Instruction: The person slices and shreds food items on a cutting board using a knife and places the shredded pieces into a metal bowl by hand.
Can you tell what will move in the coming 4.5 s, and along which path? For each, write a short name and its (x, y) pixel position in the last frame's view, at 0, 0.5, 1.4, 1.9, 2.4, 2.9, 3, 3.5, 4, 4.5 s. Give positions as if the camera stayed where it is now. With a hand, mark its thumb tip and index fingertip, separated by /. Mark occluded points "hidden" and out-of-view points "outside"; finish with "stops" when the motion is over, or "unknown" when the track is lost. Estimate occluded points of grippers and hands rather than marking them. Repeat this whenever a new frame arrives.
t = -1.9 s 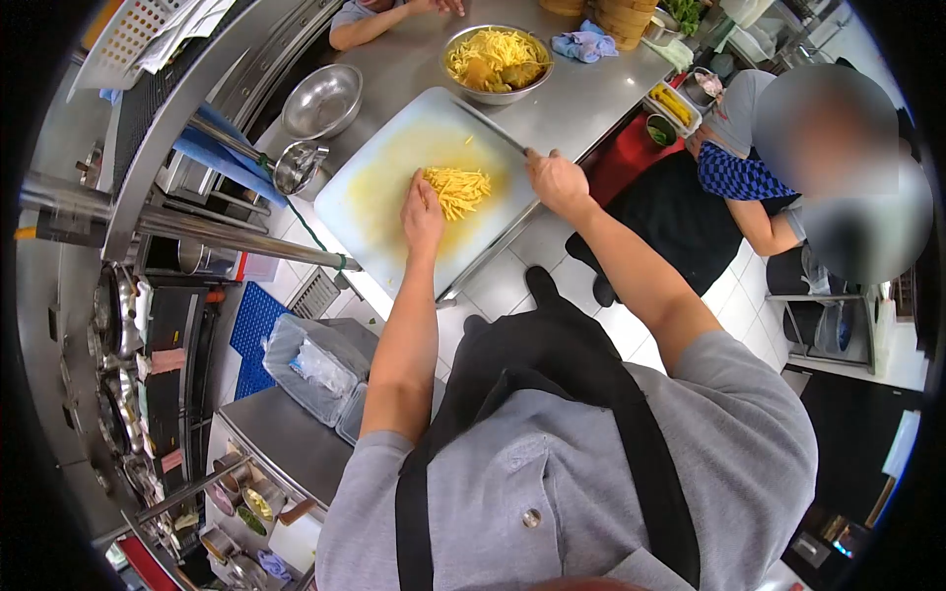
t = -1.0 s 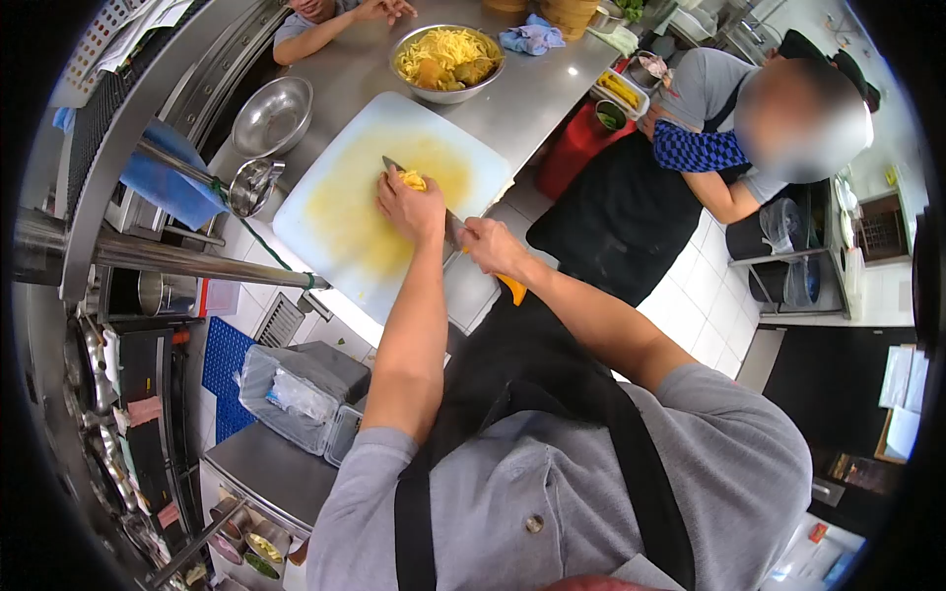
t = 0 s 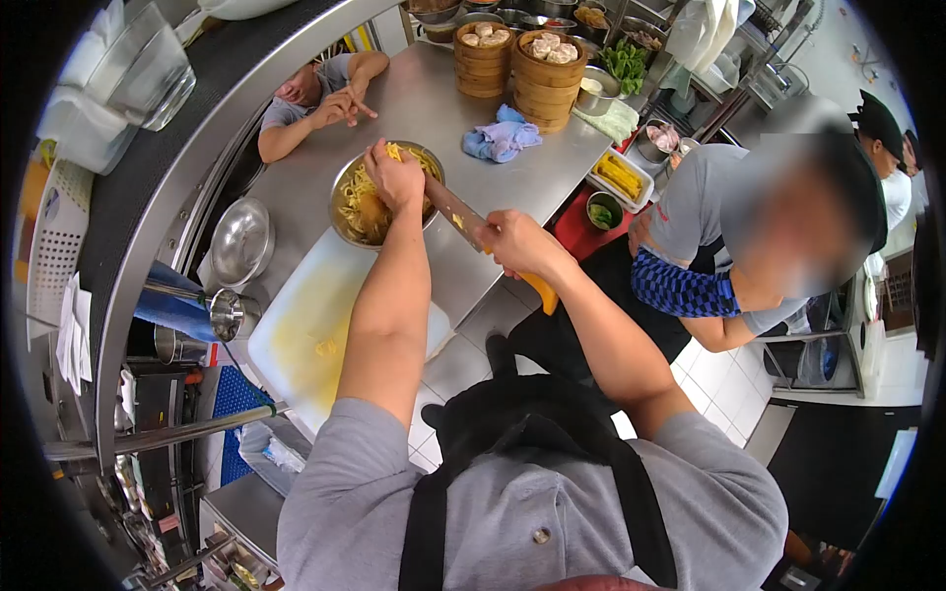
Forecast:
chef's knife with orange handle: (473, 226) (473, 199) (459, 205) (399, 357) (397, 359) (499, 339) (496, 337) (451, 342) (428, 356) (409, 343)
bunch of shredded yellow strips: (395, 155) (401, 175) hidden hidden hidden hidden hidden hidden hidden hidden
olive-brown bamboo shoot chunk: hidden hidden hidden hidden hidden hidden hidden hidden (392, 208) (286, 295)
small pinch of yellow scraps: (327, 347) (327, 347) (326, 348) (326, 348) (327, 299) hidden hidden hidden hidden hidden
left hand: (400, 151)/(380, 142) (376, 163)/(366, 147) (324, 178)/(320, 171) (329, 357)/(321, 340) (330, 299)/(326, 289) (404, 207)/(400, 196) (413, 224)/(402, 208) (419, 223)/(407, 202) (406, 206)/(389, 192) (272, 303)/(271, 311)
right hand: (478, 230)/(488, 241) (480, 195)/(487, 215) (476, 206)/(481, 221) (423, 353)/(407, 332) (420, 355)/(405, 331) (522, 346)/(509, 318) (519, 340)/(505, 311) (473, 344)/(450, 324) (446, 356)/(424, 335) (434, 350)/(424, 330)

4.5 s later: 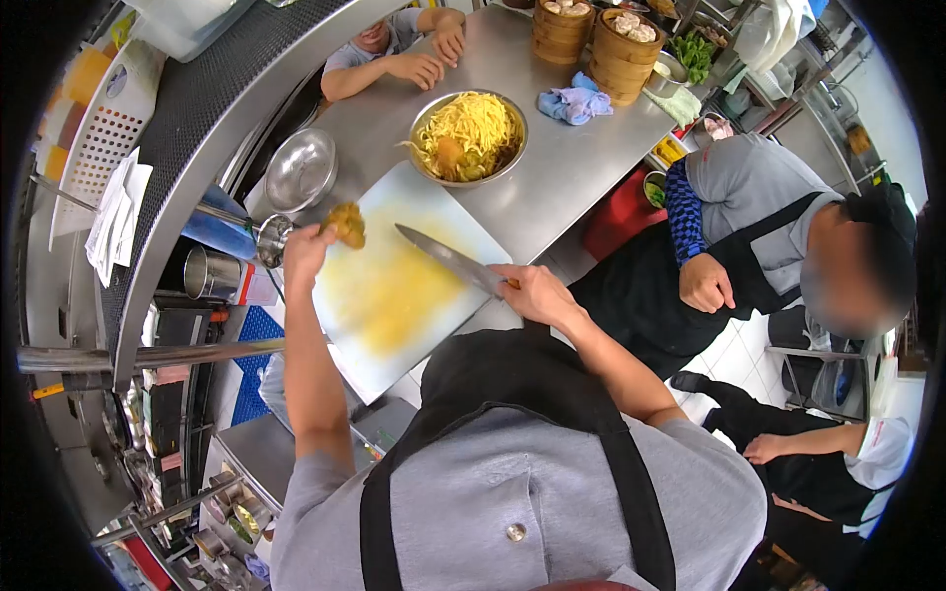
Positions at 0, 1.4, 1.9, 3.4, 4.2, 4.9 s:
chef's knife with orange handle: (482, 276) (474, 254) (466, 254) (466, 263) stops
olive-brown bamboo shoot chunk: (346, 225) (337, 259) stops
round orange-brown bamboo shoot chunk: (448, 154) (451, 159) (429, 136) hidden (370, 277) (370, 277)
left hand: (334, 227)/(330, 237) (471, 168)/(433, 153) (442, 161)/(404, 146) (448, 163)/(446, 168) (452, 156)/(448, 161) (450, 156)/(444, 158)
right hand: (503, 287)/(494, 268) (484, 270)/(463, 253) (481, 275)/(460, 255) (501, 211)/(501, 207) (512, 144)/(517, 138) (510, 140)/(514, 134)

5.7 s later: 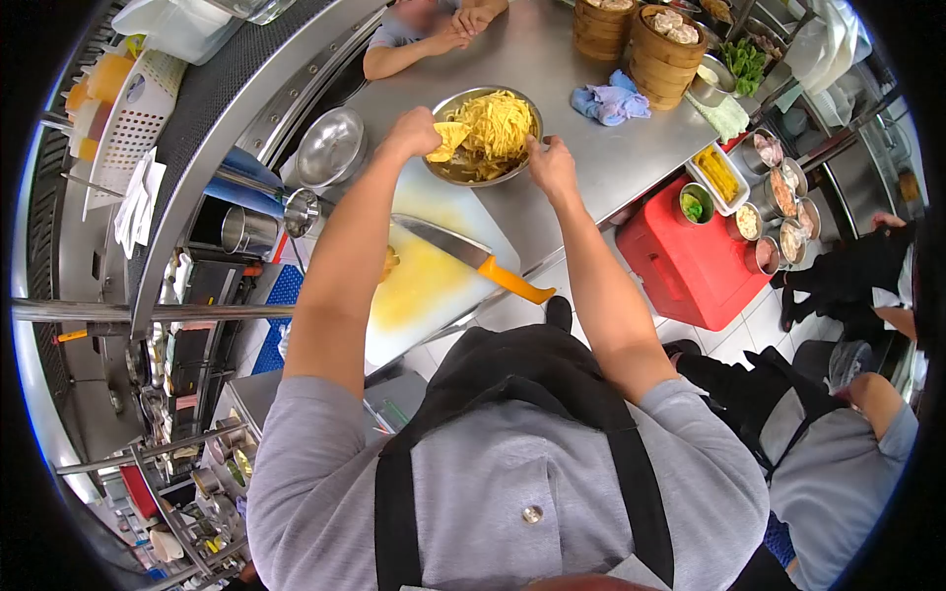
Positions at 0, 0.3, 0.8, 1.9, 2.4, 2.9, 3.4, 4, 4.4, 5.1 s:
large yellow bamboo shoot wedge: (448, 140) (456, 137) (362, 211) (394, 215) stops
left hand: (429, 138)/(429, 130) (443, 135)/(449, 122) (343, 217)/(344, 212) (495, 172)/(479, 162) (452, 159)/(439, 142) (450, 160)/(432, 141) (452, 160)/(430, 140) stops
right hand: (529, 139)/(549, 139) (527, 162)/(555, 150) (499, 213)/(519, 192) (565, 203)/(573, 188) (537, 98)/(535, 84) (461, 141)/(492, 106) (466, 124)/(490, 133) (468, 115)/(473, 119) (458, 160)/(475, 146) (470, 140)/(480, 130)

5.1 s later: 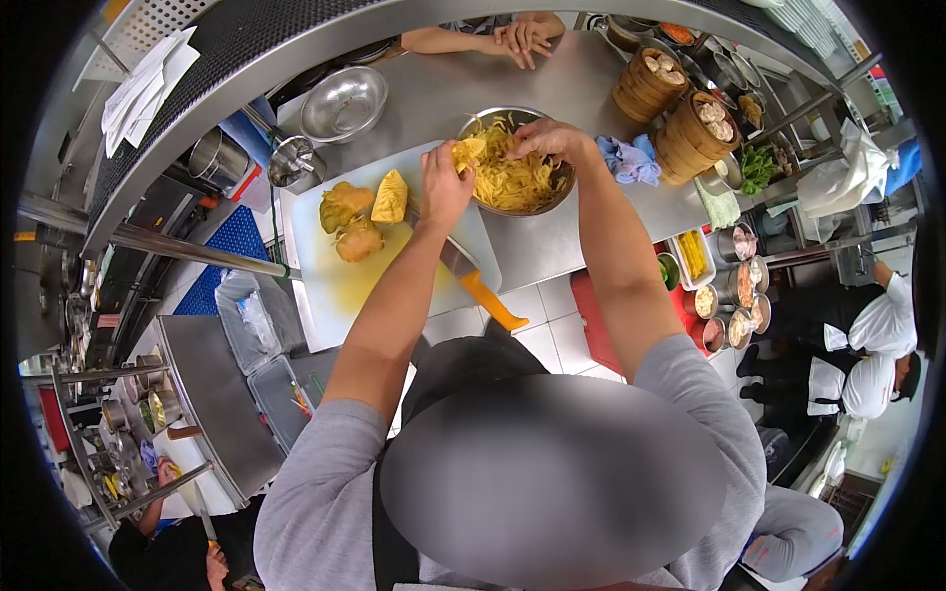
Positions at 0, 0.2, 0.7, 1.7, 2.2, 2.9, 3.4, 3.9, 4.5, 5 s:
chef's knife with orange handle: (461, 267) (461, 267) (461, 267) (461, 267) (461, 267) (461, 267) (461, 267) (461, 266) (469, 271) (497, 298)
small yellow bamboo shoot wedge: (469, 152) (471, 153) (473, 159) (499, 159) (507, 181) (507, 181) (507, 181) (520, 185) (397, 242) (402, 272)
left hand: (471, 165)/(453, 140) (472, 166)/(457, 139) (472, 175)/(461, 146) (484, 156)/(495, 138) (501, 161)/(509, 155) (537, 147)/(535, 133) (496, 195)/(515, 159) (514, 200)/(527, 179) (400, 255)/(396, 237) (384, 242)/(371, 209)
right hand: (503, 155)/(510, 147) (497, 205)/(500, 143) (521, 147)/(521, 117) (532, 158)/(526, 122) (543, 155)/(545, 141) (634, 120)/(581, 118) (564, 193)/(574, 173) (472, 295)/(478, 278) (468, 301)/(482, 277) (495, 337)/(511, 316)

